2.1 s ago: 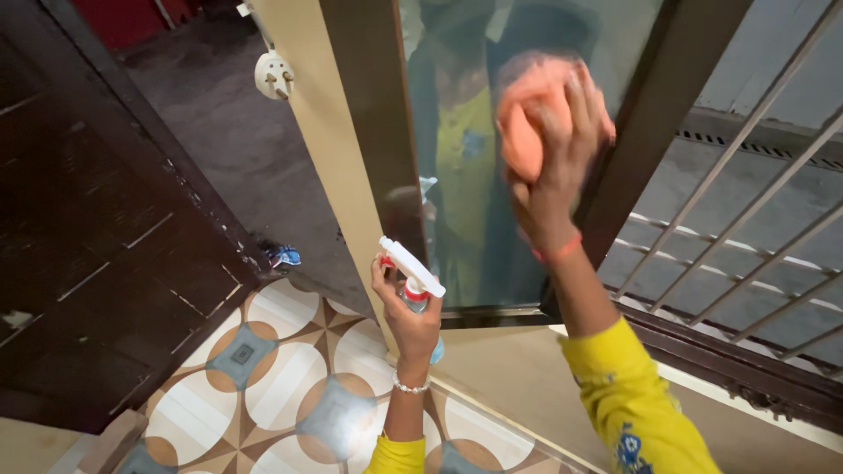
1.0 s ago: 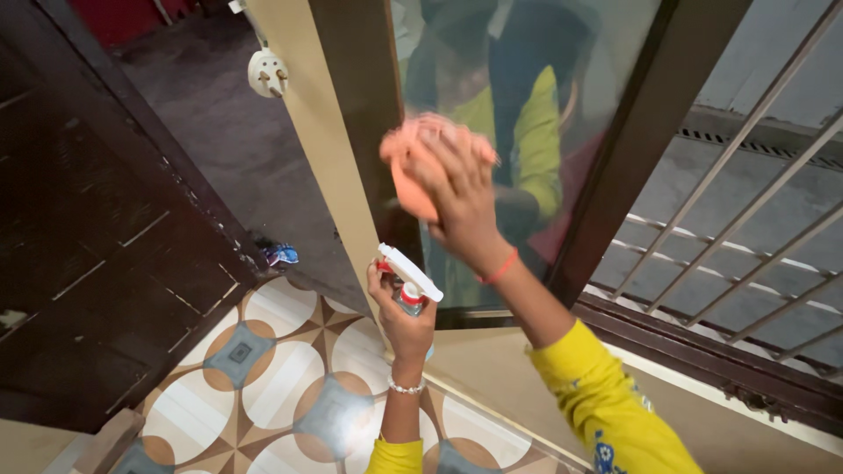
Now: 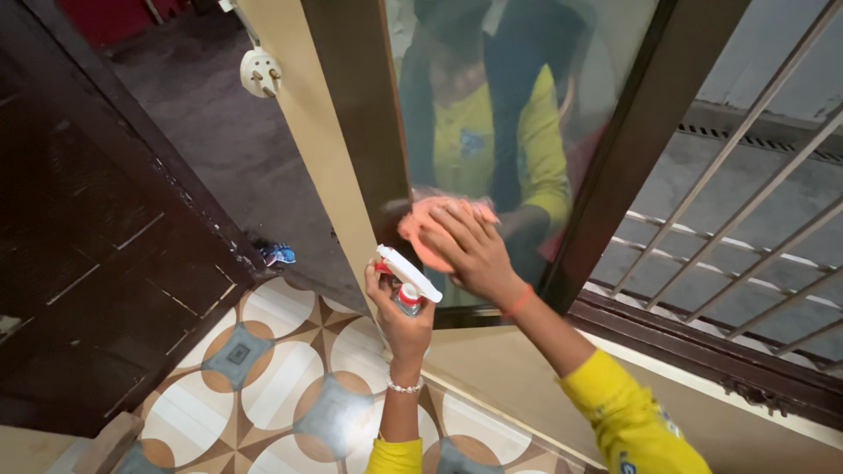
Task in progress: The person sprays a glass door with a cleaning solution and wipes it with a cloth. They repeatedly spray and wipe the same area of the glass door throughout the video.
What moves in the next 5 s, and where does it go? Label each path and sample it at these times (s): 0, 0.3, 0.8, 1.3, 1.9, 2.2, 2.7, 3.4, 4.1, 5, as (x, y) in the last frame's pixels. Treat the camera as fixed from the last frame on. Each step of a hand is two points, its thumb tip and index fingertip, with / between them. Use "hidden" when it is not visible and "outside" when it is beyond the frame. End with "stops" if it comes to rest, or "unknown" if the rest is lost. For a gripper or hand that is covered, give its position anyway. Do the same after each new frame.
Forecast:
orange cleaning cloth: (443, 226) (532, 228) (441, 220) (537, 204) (498, 297) (518, 211) (492, 288) (465, 263) (456, 173) (475, 175)
right hand: (449, 254)/(426, 229) (512, 252)/(525, 223) (441, 247)/(426, 218) (510, 230)/(529, 199) (482, 305)/(489, 287) (487, 223)/(510, 207) (481, 294)/(483, 280) (452, 277)/(456, 261) (446, 194)/(445, 171) (460, 196)/(461, 176)

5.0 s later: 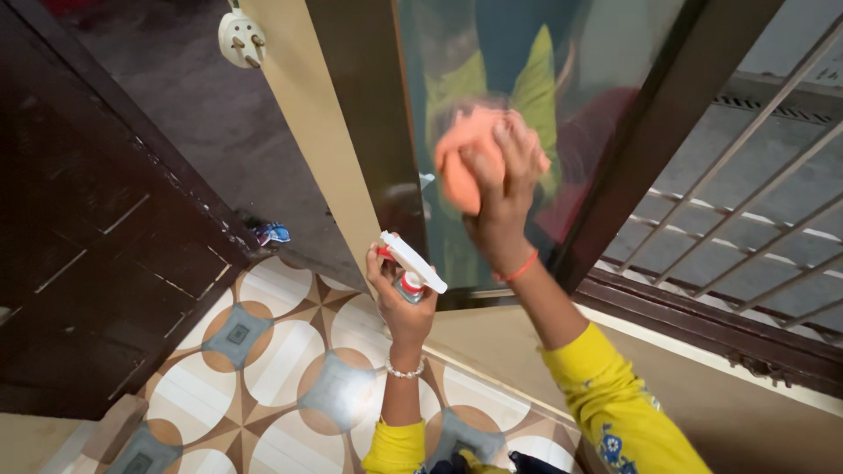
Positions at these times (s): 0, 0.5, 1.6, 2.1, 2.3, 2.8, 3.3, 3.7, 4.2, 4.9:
orange cleaning cloth: (485, 154) (549, 221) (529, 145) (491, 277) (523, 240) (456, 222) (554, 163) (474, 248) (520, 161) (547, 228)
right hand: (467, 176)/(470, 155) (528, 234)/(548, 217) (499, 168)/(521, 144) (474, 278)/(476, 265) (498, 248)/(517, 233) (444, 240)/(442, 226) (516, 191)/(542, 174) (463, 262)/(461, 252) (493, 177)/(511, 158) (528, 238)/(546, 223)

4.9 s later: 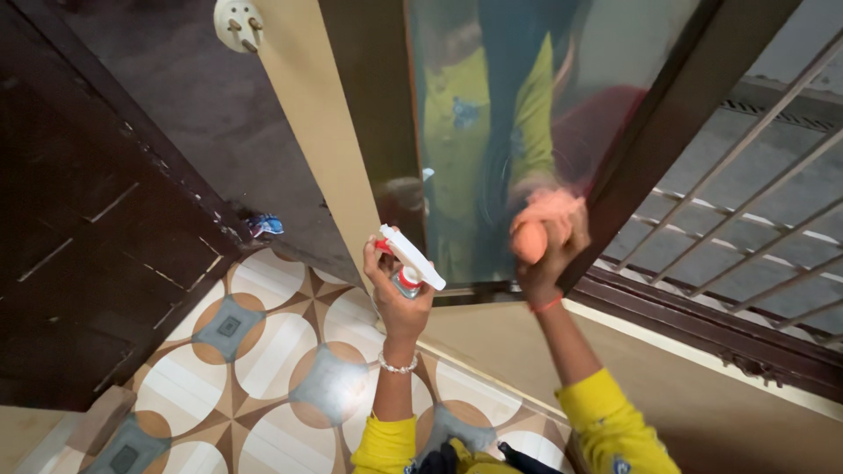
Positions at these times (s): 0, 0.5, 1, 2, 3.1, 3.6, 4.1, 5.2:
spray bottle with white trigger and blue liquid: (408, 278) (407, 280) (402, 285) (372, 294) (392, 262) (379, 272) stops
orange cleaning cloth: (545, 221) (447, 223) (459, 236) (376, 146) (415, 61) (429, 252) (421, 86) (424, 173)
dark-framed glass door panel: (524, 126) (520, 129) (524, 124) (525, 136) (544, 137) (549, 138) (535, 145) (534, 139)
left hand: (435, 270)/(372, 236) (434, 269)/(370, 239) (429, 272)/(368, 241) (397, 284)/(348, 244) (417, 256)/(368, 215) (402, 264)/(357, 224) stops
right hand: (526, 231)/(545, 217) (441, 240)/(434, 228) (440, 250)/(448, 237) (371, 163)/(349, 146) (403, 85)/(402, 42) (416, 263)/(421, 248) (401, 106)/(409, 74) (400, 191)/(414, 170)

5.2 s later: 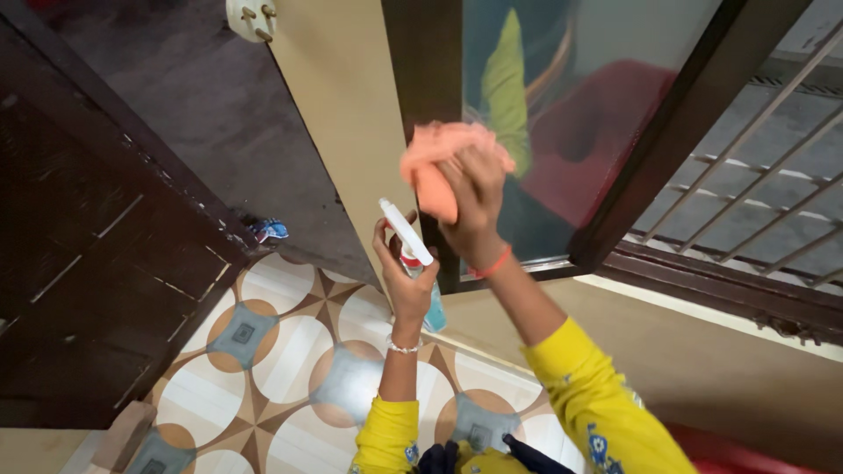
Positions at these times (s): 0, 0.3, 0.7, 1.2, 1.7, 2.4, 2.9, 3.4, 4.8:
orange cleaning cloth: (450, 163) (454, 257) (444, 87) (454, 246) (449, 74) (453, 169) (463, 191) (453, 102) (449, 219)
dark-framed glass door panel: (560, 121) (552, 114) (559, 119) (565, 121) (562, 119) (566, 123) (571, 127) (570, 128) (578, 125)
right hand: (427, 183)/(442, 160) (432, 267)/(440, 248) (421, 131)/(440, 88) (431, 258)/(443, 239) (424, 102)/(440, 66) (431, 188)/(447, 170) (436, 205)/(455, 195) (429, 120)/(441, 94) (428, 232)/(440, 219)

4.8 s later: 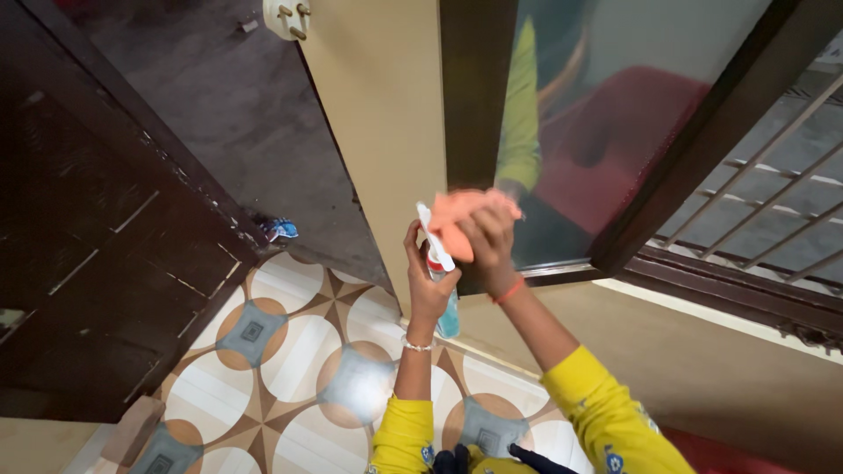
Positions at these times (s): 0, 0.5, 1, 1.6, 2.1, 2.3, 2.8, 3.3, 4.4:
spray bottle with white trigger and blue liquid: (437, 263) (437, 265) (439, 268) (439, 262) (443, 264) (442, 262) (445, 271) (441, 271) (482, 285)
orange cleaning cloth: (469, 217) (462, 103) (470, 222) (457, 160) (468, 201) (471, 126) (499, 256) (524, 117) (603, 211)
dark-framed glass door panel: (603, 124) (601, 124) (597, 126) (597, 127) (598, 123) (596, 121) (591, 121) (581, 123) (546, 122)
left hand: (455, 269)/(418, 221) (456, 263)/(417, 221) (452, 271)/(418, 223) (461, 259)/(421, 218) (464, 263)/(422, 221) (463, 259)/(420, 221) (463, 266)/(423, 228) (459, 260)/(417, 229) (499, 272)/(444, 255)
right hand: (448, 231)/(461, 217) (437, 131)/(452, 100) (447, 234)/(459, 216) (442, 188)/(448, 154) (467, 222)/(471, 193) (451, 147)/(471, 115) (478, 263)/(494, 248) (485, 142)/(525, 110) (609, 208)/(597, 213)

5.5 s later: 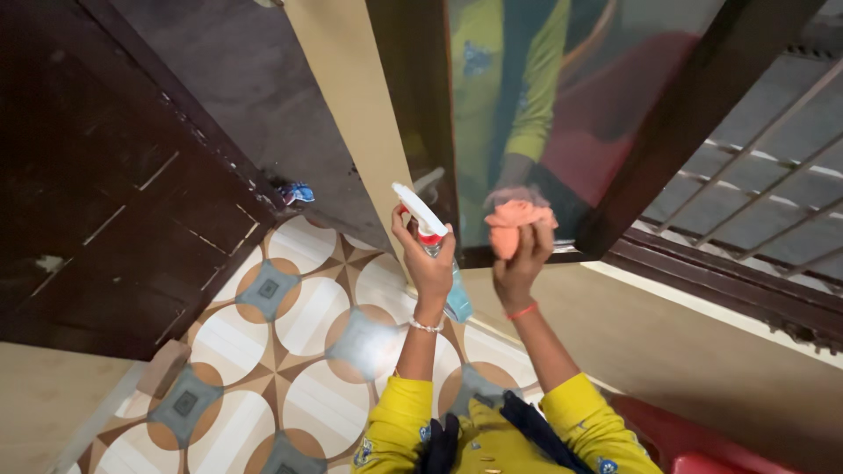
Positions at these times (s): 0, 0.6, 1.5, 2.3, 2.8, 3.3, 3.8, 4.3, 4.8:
orange cleaning cloth: (516, 222) (619, 121) (568, 171) hidden hidden (556, 181) (488, 186) (476, 229) (545, 145)
dark-framed glass door panel: (553, 105) (539, 147) (510, 198) (508, 213) (510, 208) (513, 199) (523, 182) (527, 171) (526, 156)
left hand: (450, 229)/(403, 204) (454, 224)/(402, 201) (437, 211)/(385, 191) (442, 201)/(397, 187) (445, 209)/(399, 192) (441, 219)/(391, 202) (441, 224)/(389, 206) (442, 227)/(389, 206) (450, 237)/(394, 209)
right hand: (510, 245)/(522, 217) (588, 155)/(632, 124) (557, 177)/(585, 148) (536, 233)/(533, 206) unknown

